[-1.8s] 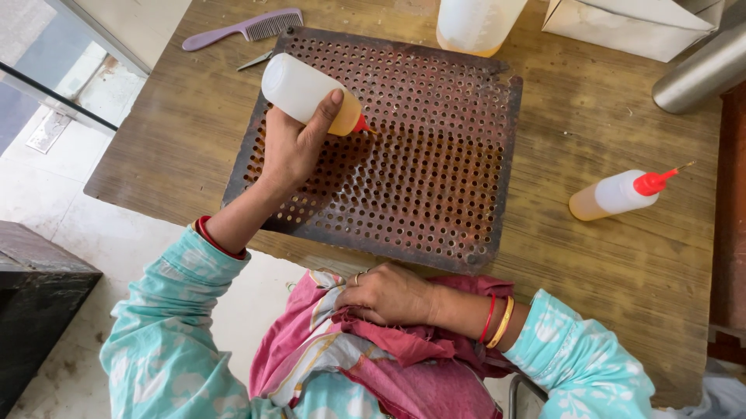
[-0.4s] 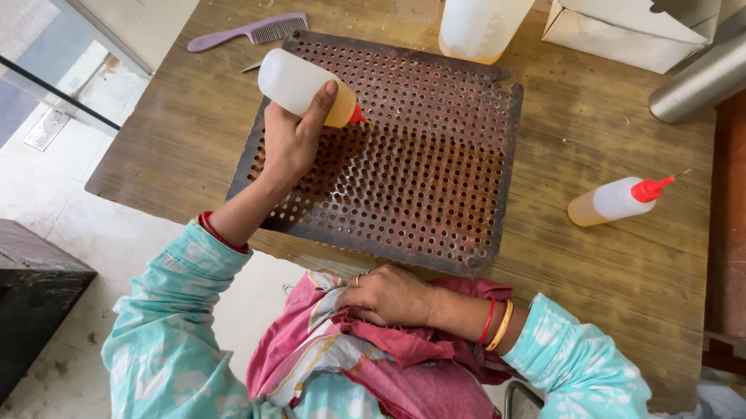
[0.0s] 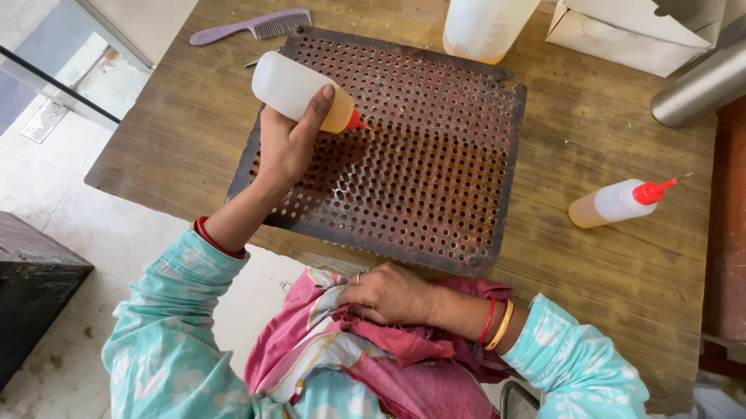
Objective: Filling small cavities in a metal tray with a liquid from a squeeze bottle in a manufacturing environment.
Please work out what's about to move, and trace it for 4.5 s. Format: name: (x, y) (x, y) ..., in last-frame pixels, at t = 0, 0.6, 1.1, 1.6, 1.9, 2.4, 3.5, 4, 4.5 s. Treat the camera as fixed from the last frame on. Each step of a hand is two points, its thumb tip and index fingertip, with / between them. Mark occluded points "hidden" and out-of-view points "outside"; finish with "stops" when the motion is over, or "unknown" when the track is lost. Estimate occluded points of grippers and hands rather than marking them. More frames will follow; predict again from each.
translucent squeeze bottle with red nozzle: (304, 93) (302, 98) (306, 105) (302, 111) (306, 115) (300, 120) (295, 135) (293, 136) (290, 139)
left hand: (329, 90)/(331, 96) (327, 98)/(327, 103) (328, 103)/(329, 109) (326, 112)/(326, 116) (328, 115)/(328, 119) (323, 120)/(325, 124) (322, 139)/(321, 135) (317, 138)/(318, 137) (313, 145)/(313, 140)

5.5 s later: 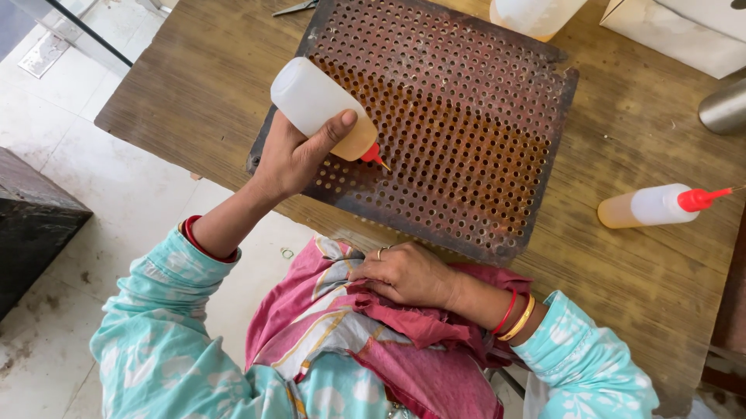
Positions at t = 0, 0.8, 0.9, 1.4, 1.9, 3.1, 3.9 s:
translucent squeeze bottle with red nozzle: (324, 111) (313, 106) (312, 107) (309, 103) (315, 104) (320, 88) (324, 78)
left hand: (350, 116)/(351, 114) (339, 114)/(338, 112) (338, 113)/(338, 111) (337, 109)/(336, 107) (341, 110)/(340, 107) (345, 91)/(345, 94) (349, 79)/(350, 88)

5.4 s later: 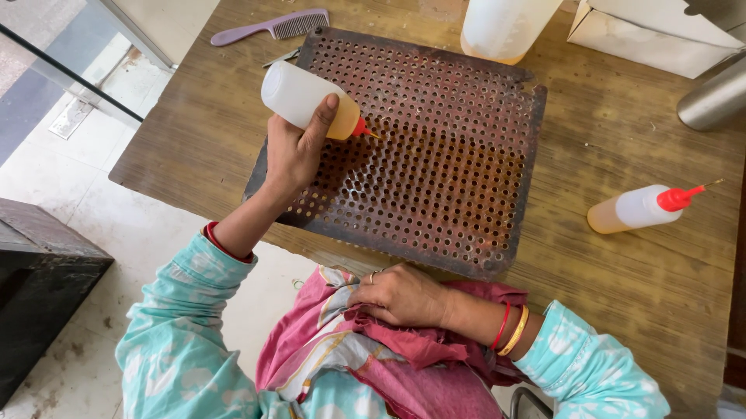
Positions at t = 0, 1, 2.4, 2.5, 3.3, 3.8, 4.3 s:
translucent squeeze bottle with red nozzle: (311, 101) (321, 87) (309, 85) (312, 84) (308, 95) (301, 104) (293, 114)
left hand: (333, 98)/(336, 107) (343, 86)/(343, 95) (328, 79)/(331, 89) (328, 81)/(331, 90) (326, 93)/(328, 98) (321, 100)/(325, 105) (313, 112)/(318, 118)

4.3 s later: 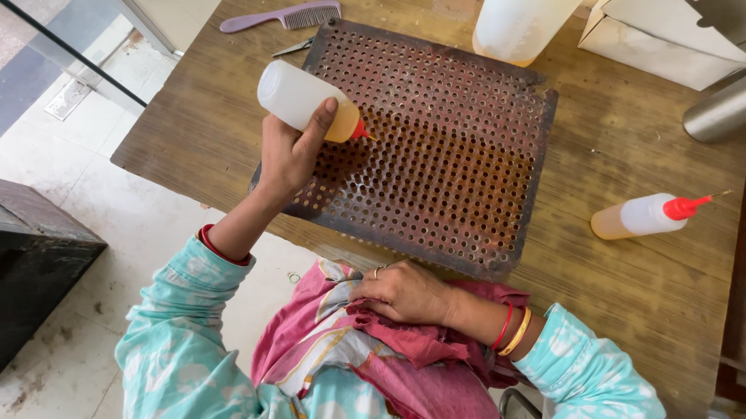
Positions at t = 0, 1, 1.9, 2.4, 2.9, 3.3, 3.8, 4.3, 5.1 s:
translucent squeeze bottle with red nozzle: (310, 102) (305, 109) (302, 122) (299, 128) (299, 133) (295, 137) (292, 142) (296, 144) (286, 138)
left hand: (331, 101)/(334, 108) (325, 108)/(328, 116) (322, 121)/(327, 126) (319, 130)/(325, 132) (322, 137)/(328, 138) (315, 139)/(323, 142) (313, 144)/(317, 146) (313, 147)/(317, 146) (303, 142)/(309, 142)

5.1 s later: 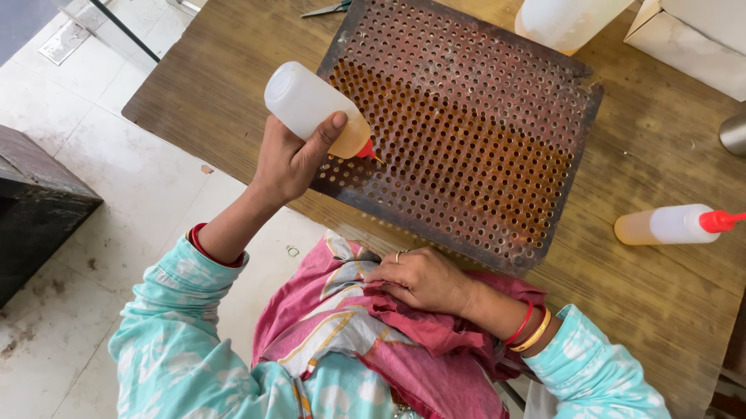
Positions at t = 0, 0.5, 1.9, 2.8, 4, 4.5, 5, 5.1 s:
translucent squeeze bottle with red nozzle: (318, 111) (318, 106) (323, 91) (331, 80) (343, 67) (347, 60) (350, 51) (350, 51)
left hand: (339, 116)/(341, 117) (341, 113)/(345, 113) (345, 94)/(349, 99) (356, 82)/(355, 90) (370, 66)/(368, 77) (370, 59)/(366, 71) (374, 50)/(369, 62) (373, 49)/(369, 61)

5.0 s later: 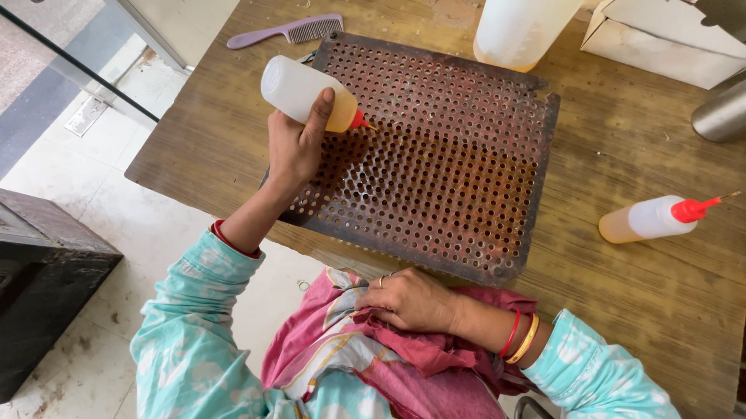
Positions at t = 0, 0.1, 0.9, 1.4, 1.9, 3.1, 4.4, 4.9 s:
translucent squeeze bottle with red nozzle: (310, 95) (311, 95) (315, 87) (270, 88) (204, 146) (296, 136) (291, 131) (286, 128)
rusty perforated metal tray: (414, 152) (414, 152) (414, 152) (414, 152) (395, 147) stops
left hand: (329, 92)/(331, 101) (328, 91)/(331, 100) (332, 83)/(335, 92) (291, 90)/(301, 93) (204, 136)/(241, 131) (309, 143)/(324, 146) (302, 135)/(318, 142) (305, 136)/(317, 137)
right hand: (377, 314)/(361, 306) (377, 314)/(362, 306) (377, 316)/(361, 307) (379, 313)/(360, 305) (359, 312)/(346, 305) (362, 280)/(344, 267) stops

